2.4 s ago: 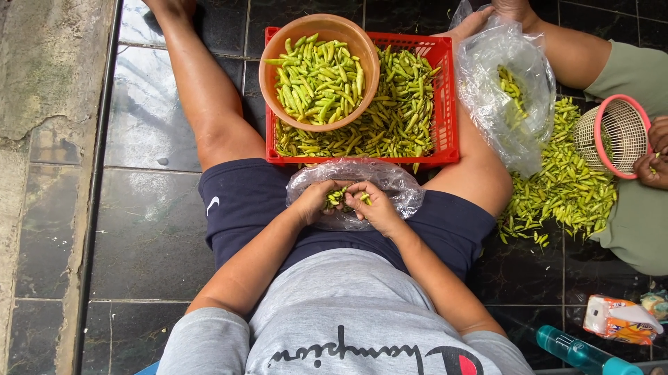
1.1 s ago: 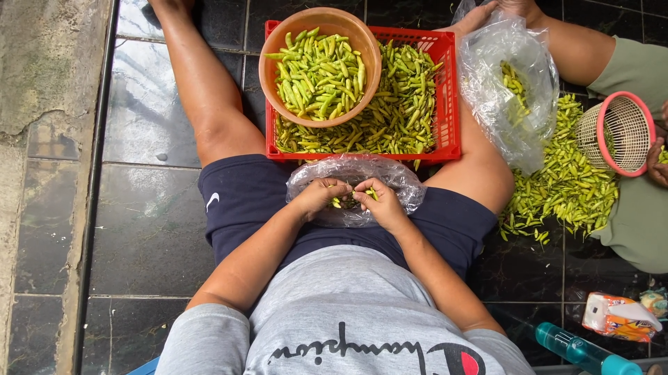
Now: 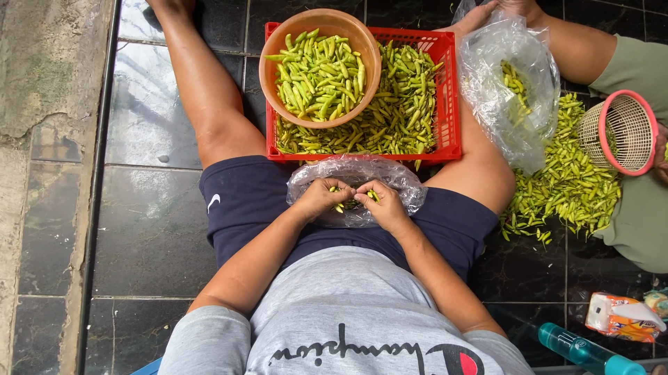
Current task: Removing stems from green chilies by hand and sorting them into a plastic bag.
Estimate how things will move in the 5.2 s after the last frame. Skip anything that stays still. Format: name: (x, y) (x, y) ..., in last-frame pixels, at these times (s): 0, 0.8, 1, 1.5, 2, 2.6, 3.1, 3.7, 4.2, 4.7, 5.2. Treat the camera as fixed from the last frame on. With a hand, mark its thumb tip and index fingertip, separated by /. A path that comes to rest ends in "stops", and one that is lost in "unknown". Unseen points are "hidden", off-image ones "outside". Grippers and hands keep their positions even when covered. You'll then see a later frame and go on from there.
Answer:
left hand: (352, 194)/(350, 193) (352, 194)/(353, 192) (353, 195)/(353, 190) (343, 179)/(353, 182) (341, 183)/(350, 187) (350, 187)/(351, 190) (353, 187)/(351, 187) (349, 188)/(349, 190) (345, 180)/(357, 181) (339, 188)/(354, 181) (349, 186)/(350, 188)
right hand: (355, 196)/(358, 191) (362, 188)/(360, 183) (360, 189)/(360, 187) (360, 188)/(357, 187) (348, 197)/(344, 191) (353, 187)/(356, 183) (359, 195)/(359, 190) (360, 196)/(357, 190) (374, 185)/(373, 187) (350, 198)/(350, 192) (361, 187)/(360, 182)

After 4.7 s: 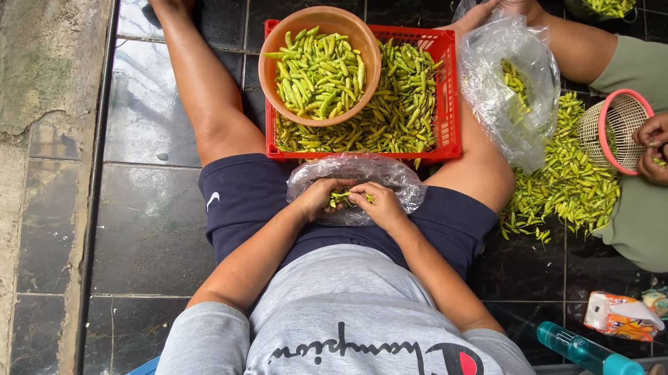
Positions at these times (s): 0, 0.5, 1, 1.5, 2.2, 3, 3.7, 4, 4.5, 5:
left hand: (340, 187)/(354, 181) (350, 185)/(350, 187) (349, 184)/(347, 186) (348, 181)/(347, 182) (349, 173)/(350, 174) (353, 186)/(349, 183) (356, 189)/(355, 189) (356, 190)/(353, 191) (350, 174)/(350, 184) (352, 169)/(353, 179)
right hand: (350, 198)/(350, 191) (362, 186)/(361, 181) (364, 184)/(361, 179) (363, 182)/(357, 179) (350, 185)/(350, 190) (353, 184)/(355, 177) (363, 178)/(358, 178) (363, 176)/(359, 178) (364, 171)/(359, 180) (348, 197)/(348, 190)

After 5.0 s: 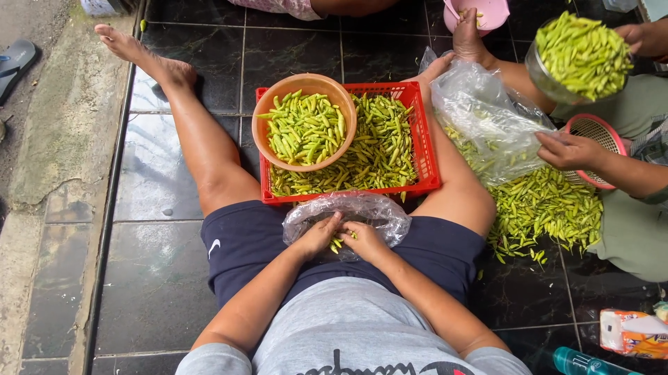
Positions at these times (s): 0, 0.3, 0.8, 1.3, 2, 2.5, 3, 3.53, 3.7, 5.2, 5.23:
right hand: (341, 238)/(341, 232) (345, 233)/(345, 227) (351, 227)/(351, 223) (349, 224)/(350, 220) (358, 212)/(355, 216) (337, 234)/(333, 228) (352, 219)/(349, 216) (350, 218)/(348, 214) (350, 216)/(348, 214) (347, 225)/(345, 220) (347, 225)/(345, 220)

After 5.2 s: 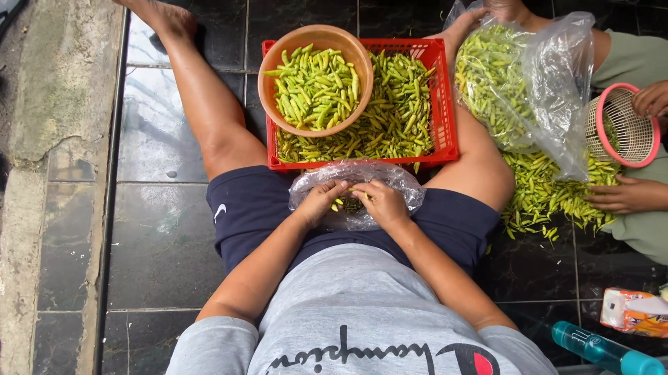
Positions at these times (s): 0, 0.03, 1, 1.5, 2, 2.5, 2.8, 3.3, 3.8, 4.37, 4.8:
handful of green chilies: (338, 202) (338, 202) (339, 204) (338, 201) (334, 201) (339, 199) (343, 197) (349, 197) (348, 193) (353, 199) (349, 199)
left hand: (347, 181)/(349, 187) (348, 182)/(349, 187) (347, 186)/(347, 193) (349, 186)/(351, 186) (336, 176)/(352, 184) (341, 179)/(350, 189) (345, 187)/(347, 190) (348, 191)/(349, 193) (342, 183)/(345, 185) (352, 196)/(352, 193) (350, 194)/(349, 190)
right hand: (356, 195)/(354, 190) (356, 195)/(354, 190) (355, 191)/(353, 188) (345, 70)/(340, 81) (348, 193)/(343, 184) (350, 187)/(353, 181) (355, 189)/(358, 185) (364, 184)/(362, 185) (371, 183)/(365, 184) (361, 190)/(362, 187) (357, 200)/(357, 193)

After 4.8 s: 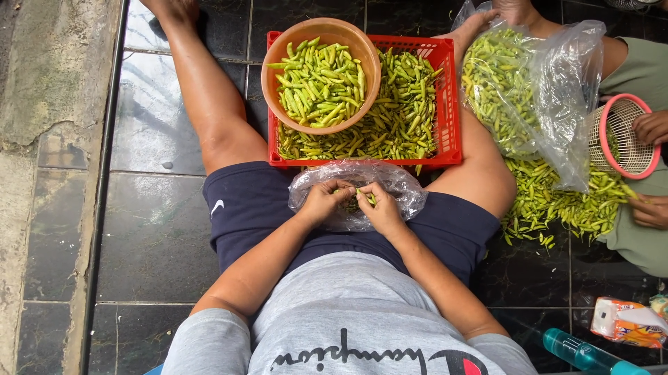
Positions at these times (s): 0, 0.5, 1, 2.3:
handful of green chilies: (352, 197) (341, 199) stops
left hand: (353, 192)/(352, 188) (342, 174)/(352, 183) (335, 174)/(352, 182) (346, 182)/(350, 185)
right hand: (360, 198)/(360, 191) (369, 194)/(366, 185) (344, 204)/(344, 198) (373, 188)/(371, 183)

